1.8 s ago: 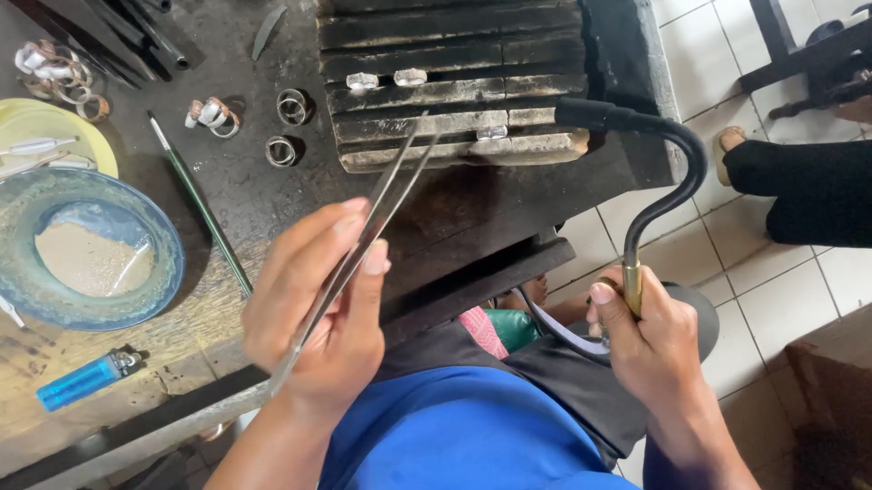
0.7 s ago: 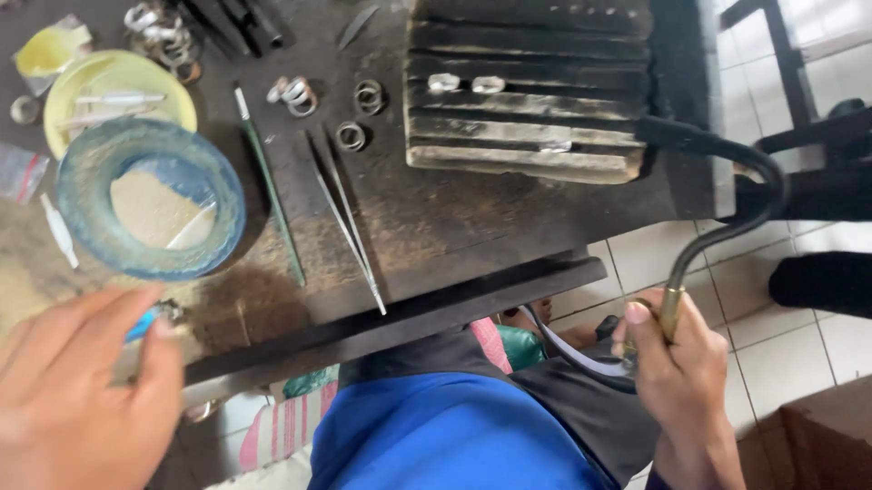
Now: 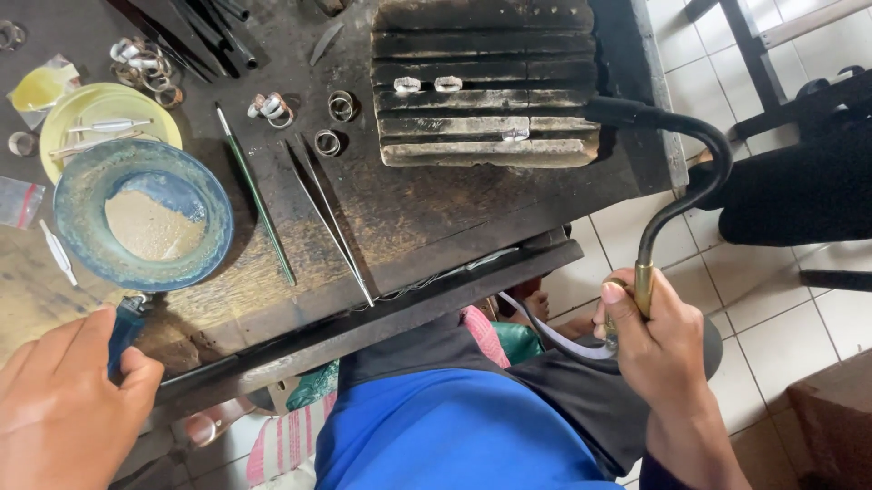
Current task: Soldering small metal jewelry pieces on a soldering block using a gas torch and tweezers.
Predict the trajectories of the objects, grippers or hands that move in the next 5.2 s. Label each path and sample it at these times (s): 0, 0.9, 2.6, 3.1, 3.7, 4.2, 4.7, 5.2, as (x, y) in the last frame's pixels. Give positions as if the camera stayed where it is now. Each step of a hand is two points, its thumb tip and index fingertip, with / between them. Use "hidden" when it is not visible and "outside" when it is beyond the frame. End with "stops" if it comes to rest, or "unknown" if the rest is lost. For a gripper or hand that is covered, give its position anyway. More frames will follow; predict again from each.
metal tweezers: (332, 225) (332, 225) (332, 225) (332, 225) (332, 225) (332, 205) (296, 284) (310, 238)
gas torch with curved black neck: (708, 188) (700, 216) (668, 229) (689, 216) (693, 219) (696, 231) (690, 228) (691, 221)
blue lighter: (127, 333) (509, 289) hidden hidden (66, 307) stops
left hand: (113, 354)/(108, 312) (517, 294)/(529, 282) (55, 379)/(73, 360) unknown
right hand: (611, 285)/(606, 293) (602, 300)/(602, 314) (611, 313)/(616, 316) (620, 305)/(627, 309) (624, 308)/(629, 309) (627, 315)/(633, 317) (621, 310)/(628, 312) (624, 308)/(631, 311)

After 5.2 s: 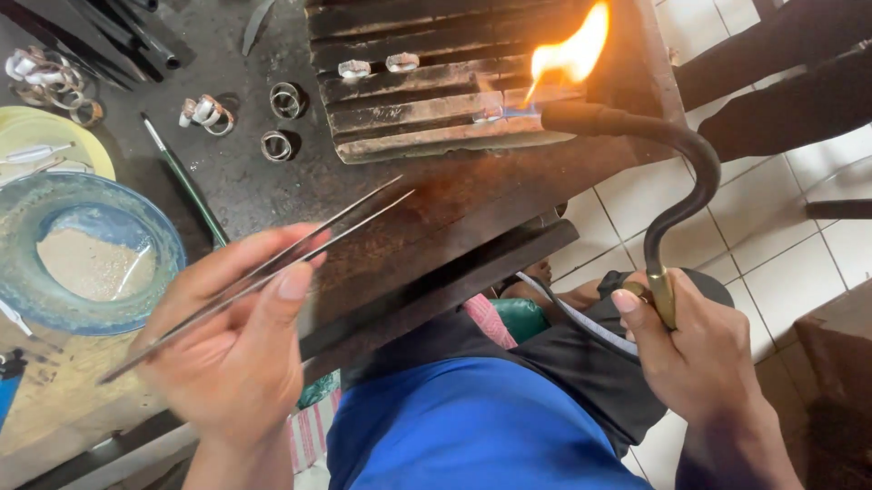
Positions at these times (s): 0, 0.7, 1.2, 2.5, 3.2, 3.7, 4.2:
metal tweezers: (259, 282) (383, 207) (383, 208) (250, 199) (330, 96) (374, 92) (382, 104)
gas torch with curved black neck: (699, 195) (710, 195) (704, 197) (714, 182) (748, 172) (761, 177) (762, 180)
small silver ring piece: (488, 117) (488, 117) (488, 117) (488, 117) (484, 111) (523, 106) (519, 106)
left hand: (302, 260)/(279, 231) (412, 192)/(398, 170) (409, 196)/(395, 174) (318, 175)/(292, 150) (393, 97)/(384, 78) (439, 90)/(432, 75) (451, 96)/(447, 91)
right hand: (629, 297)/(637, 298) (633, 296)/(637, 297) (634, 297)/(637, 296) (659, 290)/(658, 297) (659, 281)/(656, 287) (666, 282)/(661, 287) (667, 283)/(662, 291)

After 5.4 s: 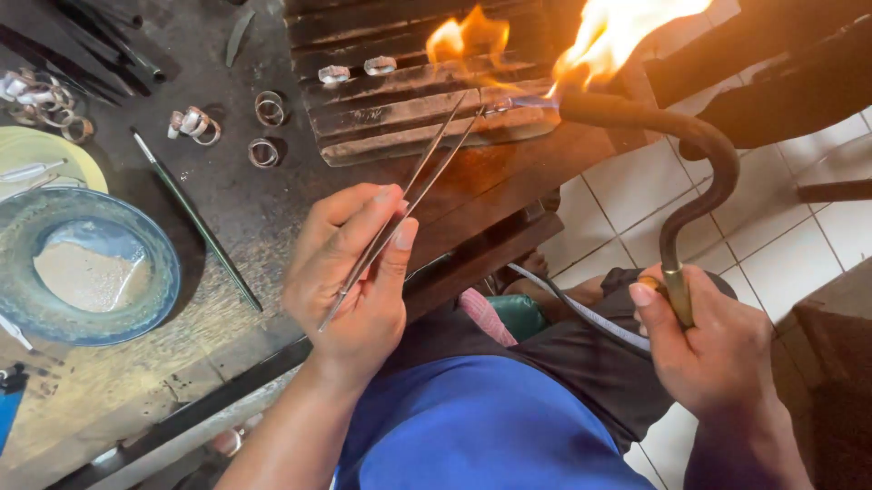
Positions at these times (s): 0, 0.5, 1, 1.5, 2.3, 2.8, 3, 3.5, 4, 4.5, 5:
metal tweezers: (402, 214) (407, 212) (391, 195) (396, 193) stops
gas torch with curved black neck: (714, 196) (754, 197) (745, 197) (788, 193) (766, 203) (753, 202) (744, 208) (741, 216) (745, 210) (756, 207) (747, 209)
left hand: (405, 222)/(393, 197) (412, 222)/(399, 206) (399, 201)/(387, 184) stops
right hand: (649, 291)/(649, 290) (663, 294)/(667, 293) (679, 295)/(683, 287) (698, 291)/(705, 282) (673, 298)/(672, 298) (664, 300)/(668, 294) (661, 302)/(664, 297) (656, 305)/(661, 300) (652, 304)/(657, 302) (652, 306)/(655, 307) (646, 305)/(648, 302)

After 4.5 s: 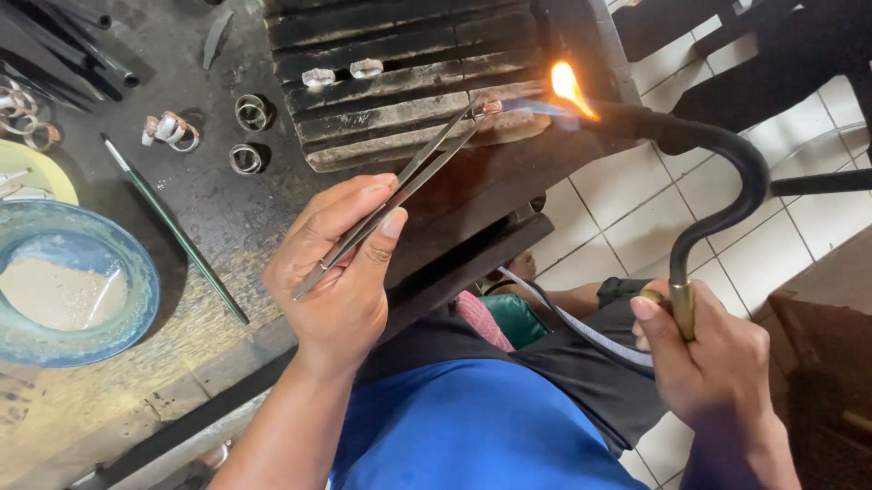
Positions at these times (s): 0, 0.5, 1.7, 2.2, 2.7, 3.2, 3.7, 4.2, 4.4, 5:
gas torch with curved black neck: (744, 207) (734, 209) (744, 210) (731, 213) (731, 212) (730, 214) (739, 212) (744, 210) (736, 212) (728, 214)

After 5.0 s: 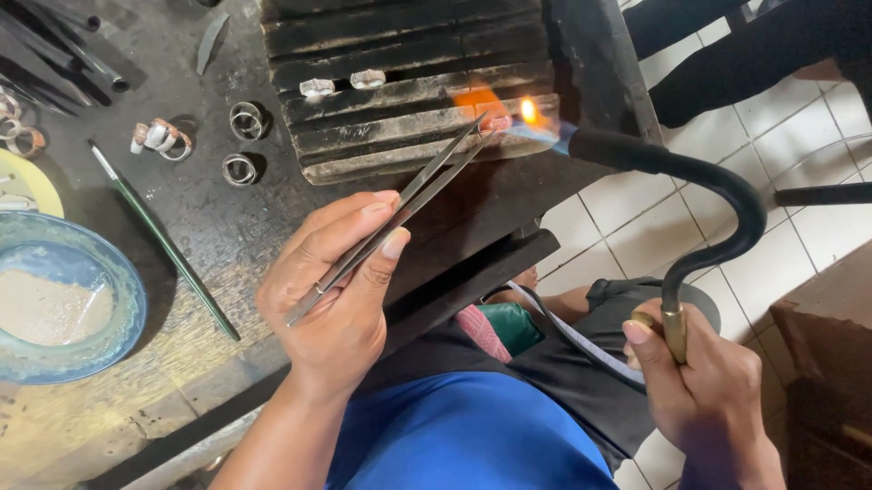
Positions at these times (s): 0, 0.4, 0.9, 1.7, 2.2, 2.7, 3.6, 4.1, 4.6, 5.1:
gas torch with curved black neck: (741, 240) (743, 238) (741, 237) (741, 226) (726, 236) stops

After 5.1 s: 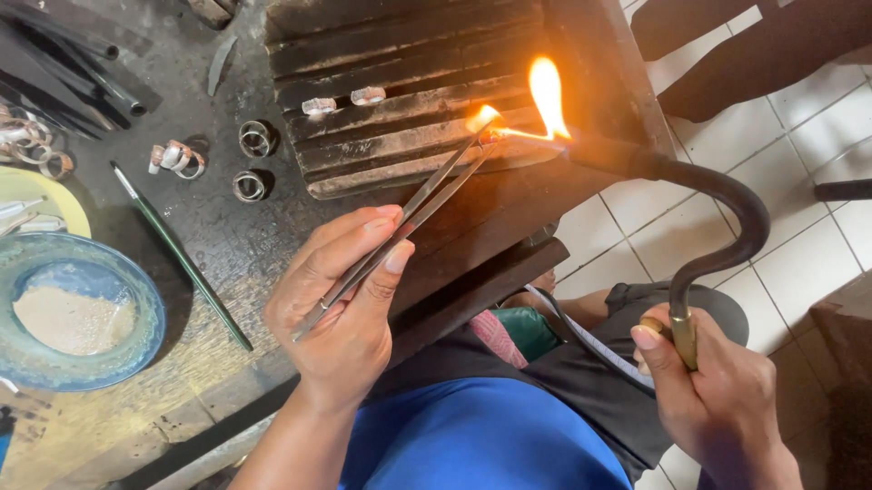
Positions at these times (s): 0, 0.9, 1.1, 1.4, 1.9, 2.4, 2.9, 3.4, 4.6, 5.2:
metal tweezers: (394, 238) (376, 247) (376, 248) (376, 247) (378, 249) (381, 250) (388, 255) (395, 258) (406, 271) (419, 284)
gas torch with curved black neck: (744, 245) (705, 258) (800, 253) (850, 256) (798, 223) (703, 243) (782, 231) (752, 226) (732, 239) (730, 252)
left hand: (406, 246)/(390, 228) (388, 261)/(365, 242) (387, 259)/(363, 241) (386, 258)/(364, 241) (391, 257)/(369, 242) (394, 257)/(373, 243) (397, 260)/(379, 249) (404, 263)/(389, 250) (414, 277)/(400, 265) (428, 289)/(416, 277)
right hand: (648, 335)/(651, 332) (638, 340)/(641, 332) (659, 333)/(652, 330) (671, 328)/(662, 331) (658, 321)/(656, 314) (628, 333)/(634, 329) (650, 324)/(648, 320) (644, 322)/(642, 321) (641, 332)/(642, 325) (638, 337)/(642, 334)

